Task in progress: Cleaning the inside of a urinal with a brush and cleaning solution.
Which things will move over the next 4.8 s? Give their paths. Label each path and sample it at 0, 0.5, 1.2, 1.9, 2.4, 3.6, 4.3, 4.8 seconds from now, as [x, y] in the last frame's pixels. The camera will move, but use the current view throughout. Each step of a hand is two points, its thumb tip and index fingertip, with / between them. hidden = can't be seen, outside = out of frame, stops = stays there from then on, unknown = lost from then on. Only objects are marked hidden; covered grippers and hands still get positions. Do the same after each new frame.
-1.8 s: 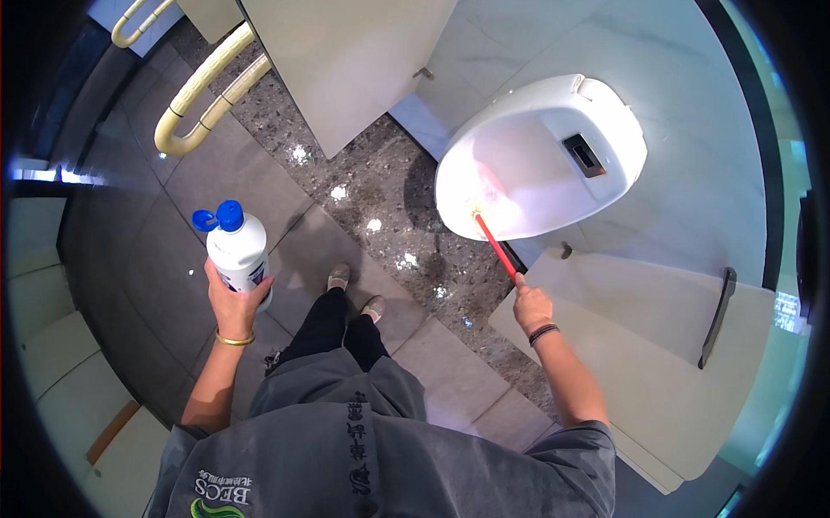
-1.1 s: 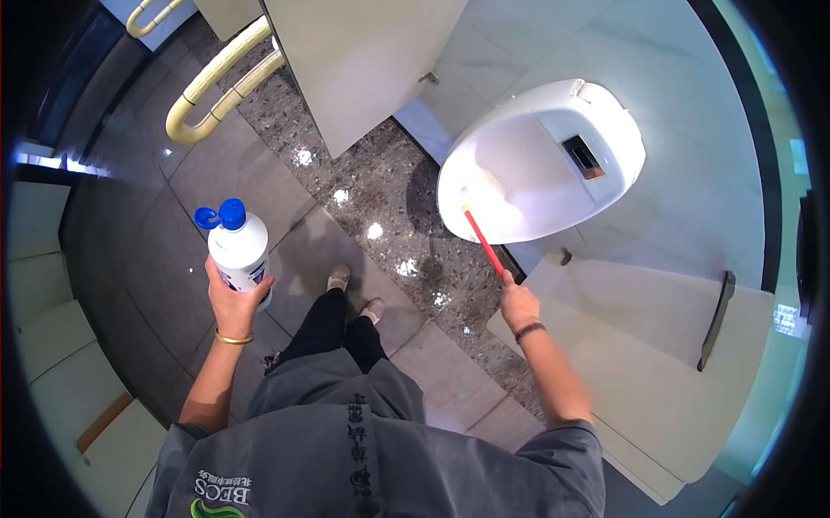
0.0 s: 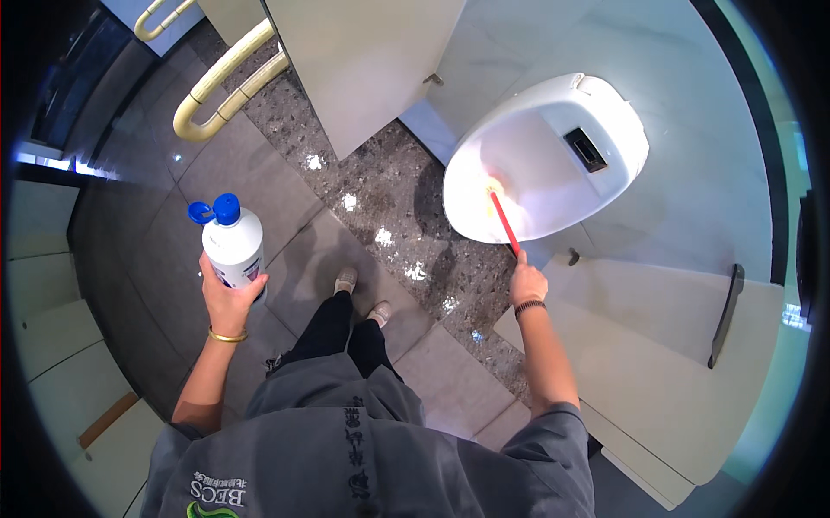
red-handled toilet brush: [506, 223] [501, 220] [489, 232] [470, 270] [468, 240] [507, 222] [554, 244] [561, 268]
right hand: [520, 269]/[524, 256] [515, 266]/[518, 255] [496, 288]/[499, 275] [471, 333]/[480, 315] [464, 306]/[475, 287] [519, 271]/[522, 260] [540, 306]/[545, 292] [546, 343]/[556, 331]

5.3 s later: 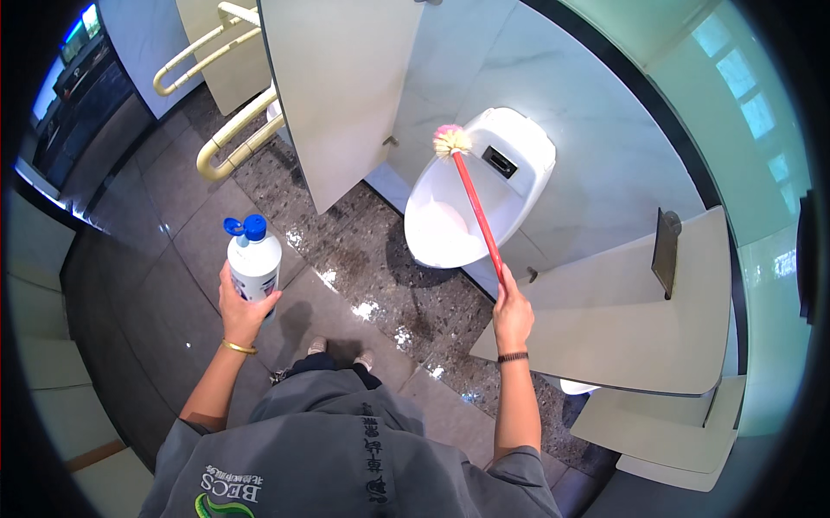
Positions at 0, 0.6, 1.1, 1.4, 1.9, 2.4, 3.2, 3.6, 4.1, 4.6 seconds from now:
white cleaner bottle with blue cap: [254, 262] [206, 288] [190, 319] [193, 336] [198, 331] [206, 327] [212, 317] [218, 306] [214, 276] [220, 261]
red-handled toilet brush: [479, 214] [439, 226] [408, 280] [419, 296] [415, 268] [414, 276] [455, 316] [465, 302] [476, 298] [485, 297]
left hand: [273, 294]/[232, 257] [229, 313]/[191, 282] [211, 340]/[178, 316] [213, 355]/[182, 334] [217, 350]/[187, 328] [226, 346]/[195, 324] [236, 336]/[202, 314] [242, 328]/[206, 302] [239, 302]/[203, 267] [240, 292]/[204, 250]
right hand: [506, 293]/[512, 272] [466, 277]/[469, 263] [430, 317]/[432, 306] [437, 340]/[440, 329] [435, 318]/[438, 309] [433, 315]/[435, 308] [461, 349]/[464, 345] [464, 323]/[467, 319] [465, 328]/[473, 320] [458, 330]/[468, 322]

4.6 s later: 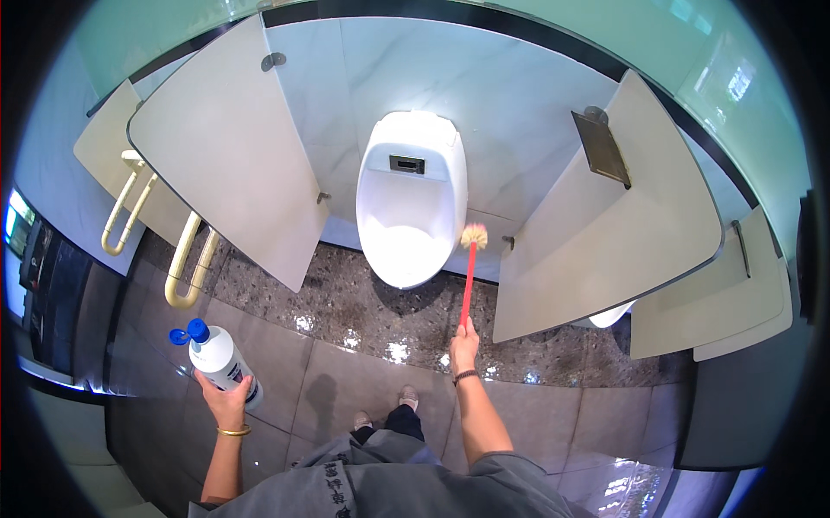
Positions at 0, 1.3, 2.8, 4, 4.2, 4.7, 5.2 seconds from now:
white cleaner bottle with blue cap: [219, 360] [220, 379] [222, 404] [218, 387] [241, 392] [390, 427] [532, 411]
red-handled toilet brush: [468, 282] [420, 235] [412, 259] [433, 312] [452, 346] [552, 443] [632, 402]
left hand: [246, 377]/[203, 356] [249, 393]/[208, 380] [251, 411]/[215, 407] [246, 405]/[208, 385] [265, 414]/[227, 388] [402, 449]/[374, 420] [530, 436]/[524, 404]
right hand: [460, 323]/[466, 311] [475, 297]/[475, 275] [444, 275]/[440, 267] [443, 343]/[444, 334] [460, 380]/[458, 370] [546, 470]/[546, 463] [622, 441]/[626, 432]

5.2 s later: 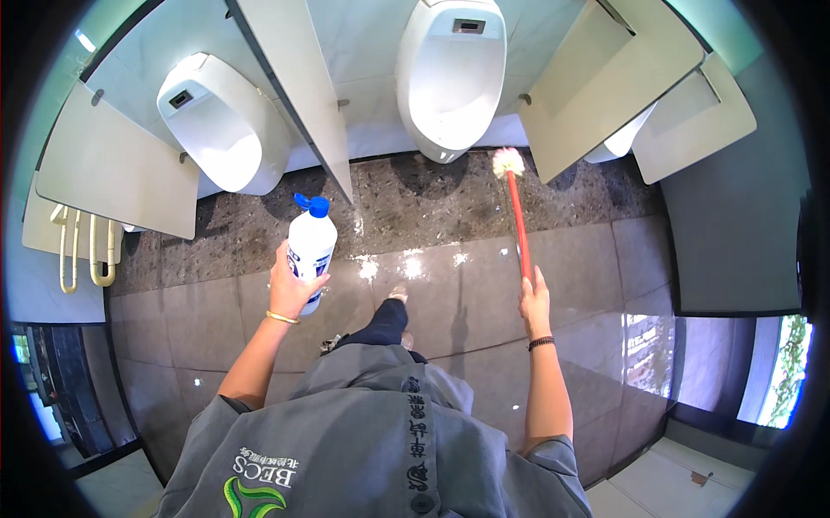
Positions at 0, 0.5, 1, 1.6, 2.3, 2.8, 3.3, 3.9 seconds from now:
white cleaner bottle with blue cap: [311, 249] [376, 180] [399, 147] [412, 122] [423, 103] [405, 133] [382, 187] [375, 193]
red-handled toilet brush: [520, 225] [485, 146] [480, 124] [481, 134] [487, 121] [487, 128] [475, 139] [488, 125]
left hand: [326, 279]/[292, 241] [387, 207]/[359, 176] [411, 167]/[383, 141] [422, 136]/[407, 113] [429, 118]/[415, 90] [420, 155]/[386, 128] [407, 206]/[362, 185] [403, 210]/[355, 194]
right hand: [525, 279]/[532, 267] [516, 171]/[510, 163] [515, 144]/[508, 136] [520, 148]/[508, 140] [522, 138]/[512, 133] [526, 139]/[514, 135] [516, 145]/[507, 142] [522, 140]/[515, 135]

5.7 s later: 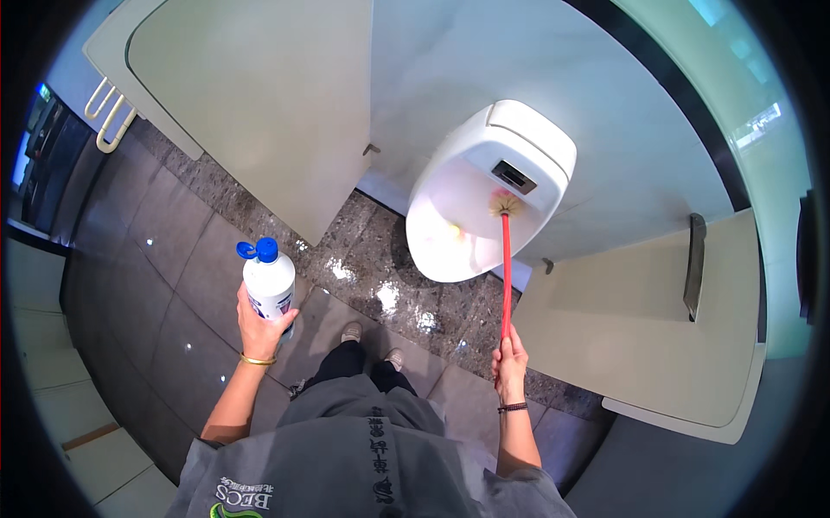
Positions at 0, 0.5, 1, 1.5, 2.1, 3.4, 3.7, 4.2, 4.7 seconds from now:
white cleaner bottle with blue cap: [270, 282] [278, 272] [280, 268] [261, 278] [262, 269] [248, 282] [251, 285] stops
red-handled toilet brush: [507, 272] [493, 245] [493, 251] [493, 256] [502, 263] [474, 257] [459, 268] [466, 259] [463, 261]
left hand: [295, 312]/[252, 276] [302, 303]/[259, 267] [306, 300]/[264, 263] [290, 305]/[247, 274] [290, 297]/[248, 262] [277, 306]/[236, 281] [280, 309]/[240, 284] stops
right hand: [499, 326]/[501, 313] [514, 320]/[516, 310] [512, 309]/[517, 301] [506, 315]/[506, 308] [504, 328]/[509, 315] [500, 301]/[498, 287] [489, 308]/[485, 294] [495, 302]/[490, 287] [483, 301]/[486, 287]

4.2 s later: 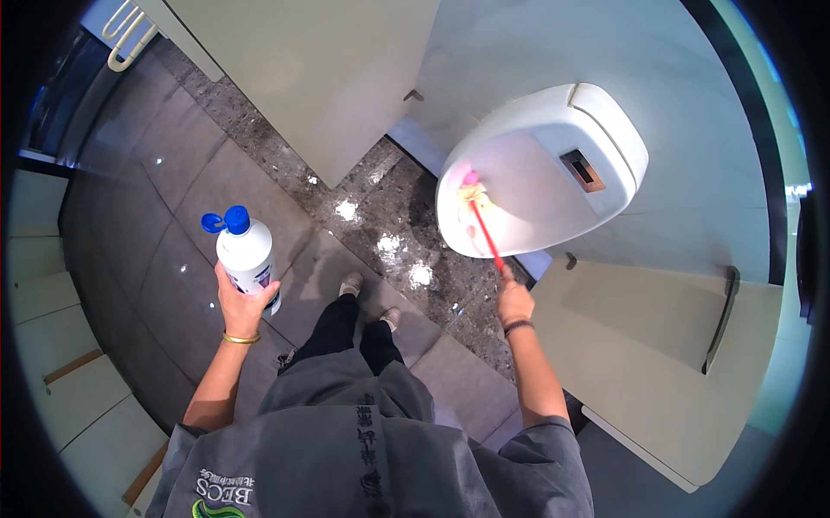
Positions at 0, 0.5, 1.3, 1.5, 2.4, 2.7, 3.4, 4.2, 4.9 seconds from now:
white cleaner bottle with blue cap: [246, 254] [244, 254] [239, 255] [241, 249] [246, 248] [241, 253] [243, 247] [249, 237] [255, 226]
red-handled toilet brush: [488, 237] [484, 238] [482, 267] [490, 237] [496, 240] [466, 255] [520, 259] [541, 263] [521, 256]
right hand: [511, 291]/[508, 272] [498, 287]/[503, 271] [508, 321]/[505, 300] [507, 301]/[509, 276] [511, 299]/[514, 278] [491, 313]/[492, 292] [527, 295]/[517, 293] [536, 313]/[537, 289] [517, 350]/[530, 329]

